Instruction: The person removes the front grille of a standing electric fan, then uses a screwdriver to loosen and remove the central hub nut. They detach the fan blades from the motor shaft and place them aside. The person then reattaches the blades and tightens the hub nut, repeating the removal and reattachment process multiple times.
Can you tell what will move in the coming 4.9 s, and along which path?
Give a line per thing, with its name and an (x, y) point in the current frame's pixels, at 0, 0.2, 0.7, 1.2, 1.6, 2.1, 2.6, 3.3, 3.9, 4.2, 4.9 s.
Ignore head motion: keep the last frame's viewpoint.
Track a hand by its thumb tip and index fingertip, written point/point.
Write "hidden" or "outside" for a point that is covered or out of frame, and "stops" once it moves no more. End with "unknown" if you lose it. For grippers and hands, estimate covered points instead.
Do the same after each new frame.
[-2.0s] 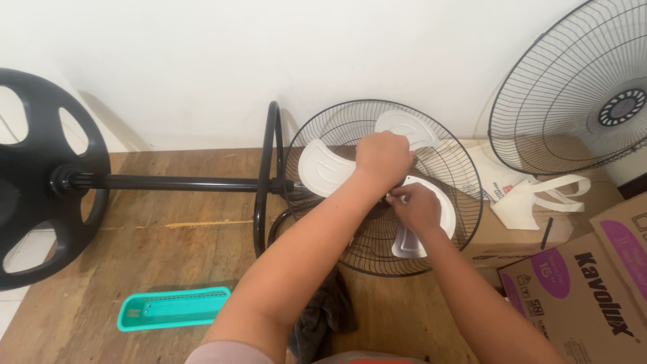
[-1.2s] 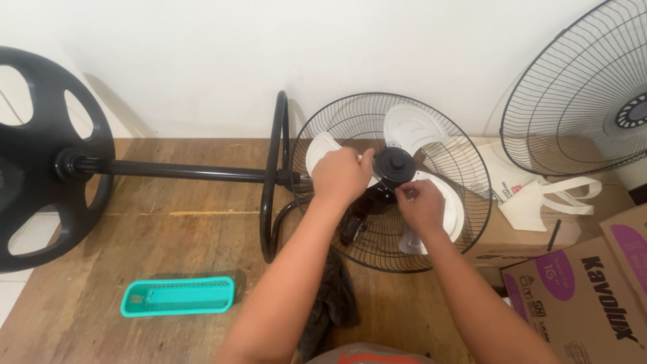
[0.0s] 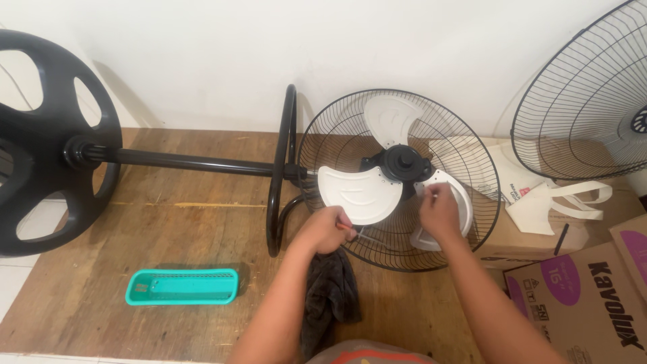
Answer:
orange-handled screwdriver: (356, 234) (350, 235) (355, 233) (354, 230) (355, 227) (356, 222) stops
left hand: (355, 234)/(348, 227) (345, 239)/(342, 233) (351, 235)/(349, 228) (342, 230)/(346, 229) (361, 227)/(362, 217) (338, 199)/(338, 184) (181, 235)/(170, 221) (131, 307)/(117, 302) (138, 308)/(134, 305) (132, 308)/(126, 306) (146, 211)/(139, 211)
right hand: (426, 192)/(431, 190) (425, 196)/(433, 197) (422, 205)/(422, 201) (400, 223)/(402, 216) (384, 216)/(384, 209) (346, 186)/(344, 184) (196, 219)/(196, 220) (158, 288)/(160, 279) (168, 292)/(163, 289) (165, 293)/(159, 287) (165, 200)/(162, 188)

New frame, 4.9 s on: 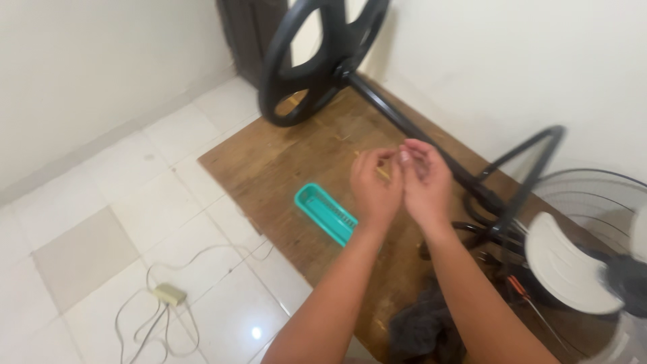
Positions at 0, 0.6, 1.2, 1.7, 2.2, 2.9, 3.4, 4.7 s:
orange-handled screwdriver: (529, 300) (529, 300) (529, 300) (529, 300) (529, 300) (529, 300) (529, 300) (538, 288)
white fan blade: (632, 342) (632, 342) (621, 325) outside outside outside outside outside
black fan hub with white blades: (629, 281) (629, 281) (629, 281) (629, 281) (629, 281) (629, 281) (629, 281) (640, 262)
left hand: (396, 158)/(391, 155) (641, 261)/(640, 254) (607, 328)/(595, 310) outside/(640, 340) outside outside outside (515, 278)/(511, 274)
right hand: (405, 157)/(407, 145) (635, 255)/(624, 251) outside outside outside outside outside (612, 272)/(610, 291)

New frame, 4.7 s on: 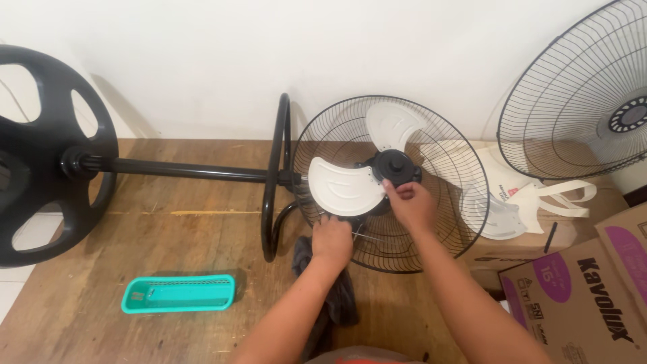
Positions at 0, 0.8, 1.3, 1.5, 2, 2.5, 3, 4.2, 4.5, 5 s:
orange-handled screwdriver: (355, 235) (379, 185) (399, 175) (402, 177) (412, 176) hidden hidden hidden hidden hidden
left hand: (343, 236)/(341, 234) (378, 185)/(370, 185) (395, 174)/(388, 171) (397, 174)/(391, 170) (410, 160)/(406, 150) (419, 165)/(412, 150) (420, 143)/(420, 145) (427, 153)/(425, 156) (421, 150)/(418, 155) (422, 144)/(417, 146)
right hand: (386, 186)/(398, 198) (416, 191)/(417, 184) (412, 191)/(408, 184) (412, 191)/(409, 184) (411, 190)/(408, 185) stops

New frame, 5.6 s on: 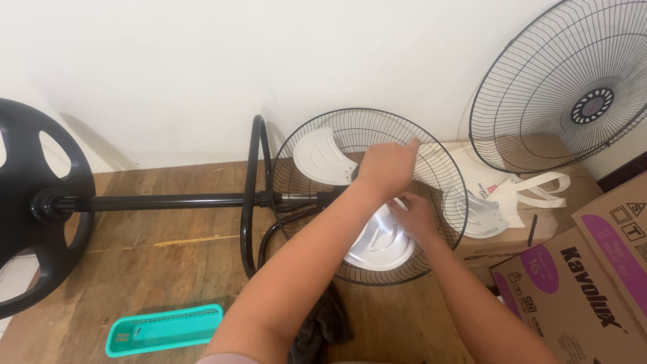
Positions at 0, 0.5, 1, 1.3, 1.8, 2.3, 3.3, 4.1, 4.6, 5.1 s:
orange-handled screwdriver: hidden hidden hidden hidden hidden (317, 217) (336, 245) (340, 252) stops
black fan hub with white blades: (378, 178) (378, 179) (377, 180) (379, 179) (372, 182) (373, 182) (369, 183) (364, 192) stops
left hand: (404, 161)/(408, 148) (400, 176)/(392, 163) (403, 161)/(393, 170) (386, 162)/(382, 168) (346, 178)/(331, 197) (312, 205)/(305, 225) (325, 237)/(321, 225) (323, 247)/(324, 242) (277, 285)/(272, 288) (192, 340)/(184, 342)
right hand: (389, 200)/(392, 199) (389, 202)/(397, 194) (388, 202)/(394, 198) (389, 201)/(396, 195) (390, 198)/(392, 193) (391, 198)/(393, 193) (375, 211)/(381, 216) (329, 236)/(331, 228) (277, 275)/(278, 269) (195, 333)/(193, 327)

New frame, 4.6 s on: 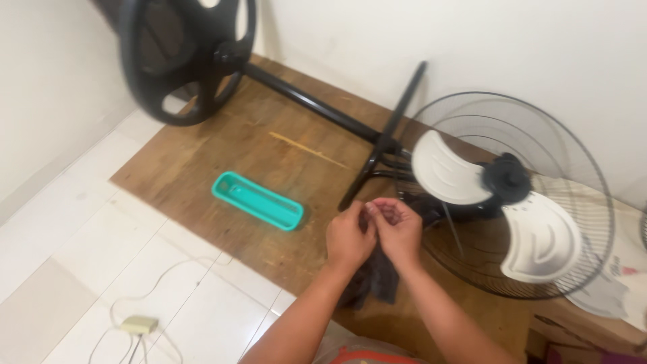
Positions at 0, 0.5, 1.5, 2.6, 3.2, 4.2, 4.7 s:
orange-handled screwdriver: (451, 224) (451, 224) (451, 224) (451, 224) (451, 224) (426, 212) (445, 172)
black fan hub with white blades: (508, 179) (508, 179) (508, 179) (508, 179) (508, 179) (488, 169) (488, 171)
left hand: (372, 213)/(366, 214) (280, 217)/(274, 215) (224, 206)/(220, 198) (250, 126)/(244, 119) (456, 152)/(451, 141) (419, 191)/(417, 189) (438, 163)/(438, 158)
right hand: (371, 207)/(373, 203) (282, 214)/(282, 209) (237, 205)/(233, 198) (261, 113)/(257, 109) (478, 127)/(477, 119) (493, 210)/(523, 197) (478, 211)/(498, 196)

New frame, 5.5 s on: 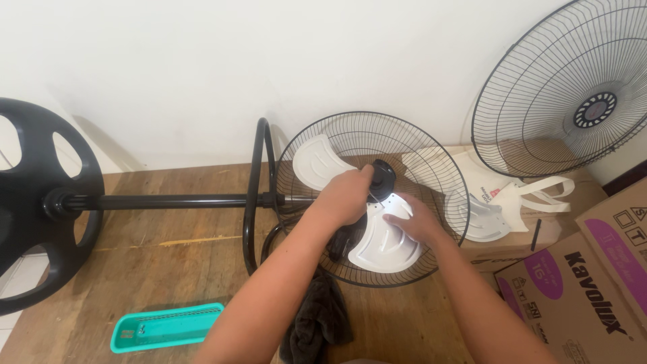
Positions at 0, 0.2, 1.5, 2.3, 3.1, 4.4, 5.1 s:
left hand: (360, 193)/(365, 180) (361, 194)/(365, 179) (398, 179)/(396, 178) (390, 185)/(389, 181) (396, 183)/(392, 185) (397, 177)/(390, 176) (402, 172)/(397, 164)

